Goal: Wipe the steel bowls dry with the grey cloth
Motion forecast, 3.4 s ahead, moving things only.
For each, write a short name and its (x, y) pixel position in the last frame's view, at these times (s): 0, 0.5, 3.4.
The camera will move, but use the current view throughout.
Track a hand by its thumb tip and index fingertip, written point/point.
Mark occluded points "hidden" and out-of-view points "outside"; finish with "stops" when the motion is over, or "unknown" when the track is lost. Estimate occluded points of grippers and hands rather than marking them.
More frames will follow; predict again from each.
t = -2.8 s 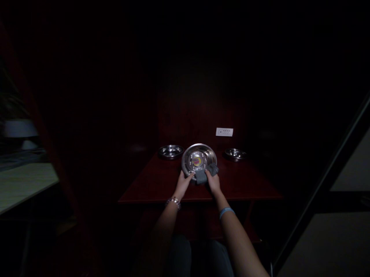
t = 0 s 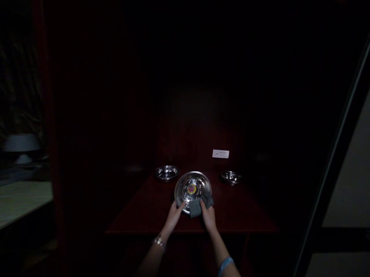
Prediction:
right hand: (202, 199)/(200, 198) (201, 201)/(199, 200) (202, 205)/(200, 205)

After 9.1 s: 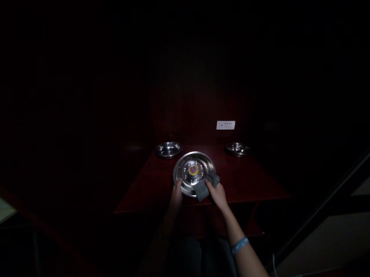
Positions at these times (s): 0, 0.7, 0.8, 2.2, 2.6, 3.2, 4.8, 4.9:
grey cloth: (206, 186) (210, 183) (210, 183) (207, 186) (207, 185) (208, 185) (231, 176) (227, 174)
left hand: (182, 178)/(183, 174) (193, 182)/(186, 173) (196, 184)/(187, 172) (183, 180)/(184, 175) (191, 181)/(183, 172) (193, 183)/(186, 173) (188, 181)/(185, 172) (188, 182)/(185, 172)
right hand: (207, 181)/(205, 182) (211, 178)/(209, 177) (212, 178)/(209, 178) (208, 181)/(206, 180) (209, 179)/(207, 179) (209, 180)/(207, 179) (230, 178)/(230, 173) (224, 175)/(227, 170)

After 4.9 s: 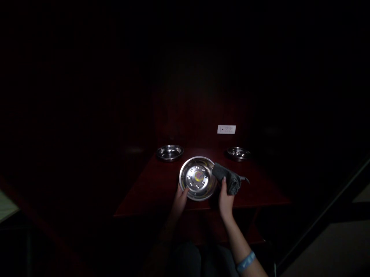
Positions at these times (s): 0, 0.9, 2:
grey cloth: (228, 178) (197, 180) hidden
right hand: (224, 180)/(227, 174) (201, 189)/(197, 170) unknown

